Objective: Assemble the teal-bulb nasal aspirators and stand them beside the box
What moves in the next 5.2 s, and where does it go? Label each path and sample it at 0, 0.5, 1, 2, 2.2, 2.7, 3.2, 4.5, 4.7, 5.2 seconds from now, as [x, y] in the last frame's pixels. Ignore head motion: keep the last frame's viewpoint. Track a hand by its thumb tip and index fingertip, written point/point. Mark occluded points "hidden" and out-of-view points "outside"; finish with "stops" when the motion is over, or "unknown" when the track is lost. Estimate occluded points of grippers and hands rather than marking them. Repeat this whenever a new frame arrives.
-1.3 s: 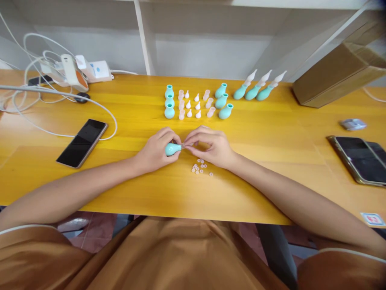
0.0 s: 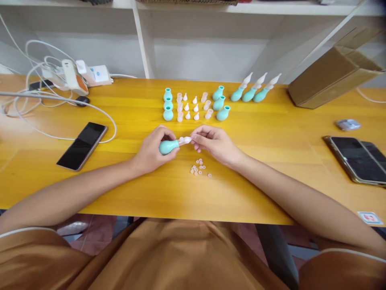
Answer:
teal-bulb nasal aspirator: [173, 145] [265, 88] [288, 89] [274, 92] stops
white nozzle tip: [197, 116] [197, 116] [197, 116] [197, 116] [197, 116] [196, 117] [190, 146] [195, 138] [195, 138] [192, 144]
left hand: [176, 148]/[173, 140] [176, 148]/[176, 139] [174, 147]/[177, 142] [173, 143]/[175, 141] [172, 143]/[175, 141] [173, 146]/[176, 145] [180, 159]/[182, 157] [188, 165]/[191, 169] [187, 163]/[190, 163] [182, 159]/[183, 159]
right hand: [190, 136]/[191, 139] [285, 67]/[283, 69] [302, 71]/[302, 71] [327, 51]/[310, 46] [246, 95]/[234, 96] [199, 115]/[195, 115] [191, 143]/[193, 142] [195, 137]/[199, 136] [195, 137]/[199, 136] [189, 143]/[194, 140]

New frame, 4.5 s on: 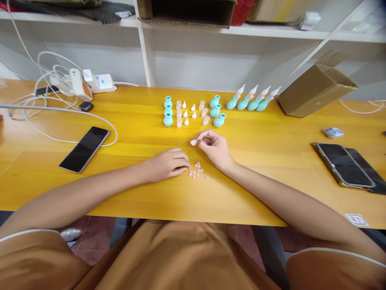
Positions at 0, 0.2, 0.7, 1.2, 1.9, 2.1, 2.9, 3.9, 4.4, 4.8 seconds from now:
white nozzle tip: [194, 143] [194, 143] [191, 148] [186, 151] [184, 152] [185, 151] [185, 151] [190, 148] stops
small translucent ring: hidden [186, 164] [183, 161] [181, 156] [182, 155] [182, 154] hidden hidden hidden hidden
left hand: [187, 168]/[190, 172] [186, 166]/[189, 166] [182, 162]/[182, 163] [184, 158]/[175, 154] [185, 158]/[180, 155] [184, 156]/[181, 155] [184, 156]/[181, 154] [183, 157]/[179, 155] [182, 160]/[180, 159] [182, 160]/[180, 160]
right hand: [194, 141]/[198, 141] [194, 142]/[198, 141] [188, 147]/[193, 144] [190, 153]/[192, 151] [189, 153]/[190, 152] [189, 153]/[190, 151] [189, 154]/[191, 152] [192, 149]/[193, 145] [197, 147]/[193, 147] [205, 133]/[201, 124]

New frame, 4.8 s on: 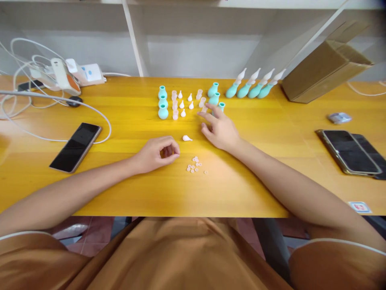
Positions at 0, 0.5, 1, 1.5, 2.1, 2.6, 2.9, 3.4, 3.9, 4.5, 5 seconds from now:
clear connector tube: [204, 110] [201, 118] [199, 126] [197, 126] [201, 122] [199, 125] [197, 127] [181, 151] [182, 152] [183, 156] [183, 158]
small translucent ring: hidden hidden hidden hidden hidden [188, 167] [183, 161] [177, 149] hidden hidden hidden
left hand: [179, 155]/[176, 155] [178, 157]/[177, 158] [178, 157]/[177, 159] [184, 174]/[190, 170] [187, 171]/[187, 166] [188, 169]/[186, 166] [182, 161]/[182, 161] [177, 152]/[174, 150] [178, 153]/[178, 150] [179, 162]/[173, 155] [179, 165]/[172, 156]
right hand: [202, 125]/[198, 115] [203, 124]/[195, 111] [197, 125]/[197, 118] [192, 132]/[189, 126] [195, 121]/[196, 119] [193, 125]/[192, 122] [193, 128]/[192, 124] [183, 152]/[183, 147] [183, 154]/[183, 148] [180, 163]/[181, 153] [179, 167]/[180, 156]

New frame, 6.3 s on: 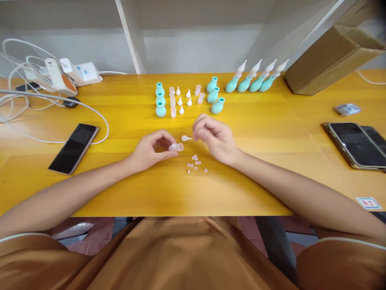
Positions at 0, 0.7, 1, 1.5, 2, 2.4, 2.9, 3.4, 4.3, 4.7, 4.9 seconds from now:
white nozzle tip: [186, 138] [185, 138] [185, 141] [182, 143] [181, 144] [180, 144] [180, 146] [181, 143] [245, 82] [243, 89] [244, 88]
clear connector tube: [177, 147] [171, 141] [171, 143] [173, 144] [173, 145] [173, 146] [174, 146] [174, 144] [240, 89] [239, 95] [240, 93]
left hand: [180, 155]/[173, 146] [174, 146]/[168, 141] [175, 148]/[169, 143] [177, 150]/[171, 145] [177, 150]/[170, 146] [178, 151]/[170, 148] [179, 154]/[169, 149] [179, 150]/[170, 146] [186, 144]/[196, 139] [218, 120]/[229, 108] [224, 117]/[229, 106]
right hand: [193, 134]/[193, 139] [185, 142]/[185, 136] [183, 145]/[183, 137] [183, 149]/[184, 144] [184, 148]/[183, 145] [184, 148]/[182, 146] [184, 151]/[184, 151] [185, 146]/[183, 145] [252, 79]/[242, 87] [253, 83]/[241, 93] [253, 83]/[240, 92]

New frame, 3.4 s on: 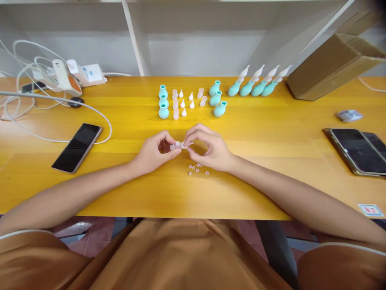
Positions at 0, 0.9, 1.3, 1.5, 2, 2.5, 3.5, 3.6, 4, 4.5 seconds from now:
white nozzle tip: [183, 145] [247, 87] [245, 93] [246, 92] [255, 93] [208, 127] hidden hidden hidden hidden
clear connector tube: [176, 146] [243, 93] [242, 99] [243, 97] [251, 98] [203, 129] [203, 140] stops
teal rubber bulb: [220, 110] [220, 110] [220, 110] [226, 106] [232, 111] [185, 138] [190, 144] stops
left hand: [181, 151]/[172, 147] [188, 145]/[198, 141] [220, 123]/[232, 111] [226, 120]/[231, 110] [223, 115]/[233, 110] [187, 138]/[179, 134] [188, 144]/[184, 139] [188, 145]/[184, 138] [190, 151]/[184, 139] [192, 156]/[187, 145]
right hand: [187, 148]/[185, 147] [255, 84]/[245, 92] [255, 88]/[243, 97] [255, 87]/[242, 96] [267, 86]/[251, 95] [208, 120]/[203, 122] [210, 134]/[201, 129] [209, 133]/[201, 129] [205, 134]/[198, 130] [204, 135]/[196, 130]

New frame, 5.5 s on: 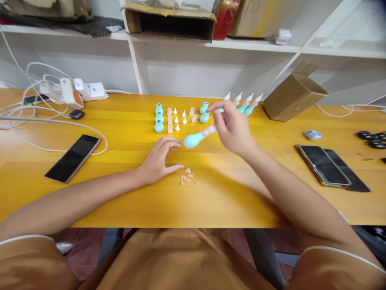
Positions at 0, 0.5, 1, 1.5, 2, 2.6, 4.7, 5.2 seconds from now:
white nozzle tip: [213, 128] [234, 104] [238, 103] [268, 96] [276, 99] [268, 101] [272, 102] [272, 102]
clear connector tube: [206, 132] [232, 108] [234, 108] [265, 102] [272, 104] [265, 106] stops
teal rubber bulb: [193, 140] [227, 114] [229, 114] [259, 110] [265, 111] [259, 111] stops
left hand: [184, 166]/[181, 148] [182, 165]/[182, 155] stops
right hand: [212, 113]/[207, 113] [231, 88]/[232, 93] [238, 92]/[238, 93] [271, 85]/[268, 87] [275, 88]/[279, 90] [272, 90]/[272, 91] [193, 169]/[225, 171] [217, 182]/[234, 199]

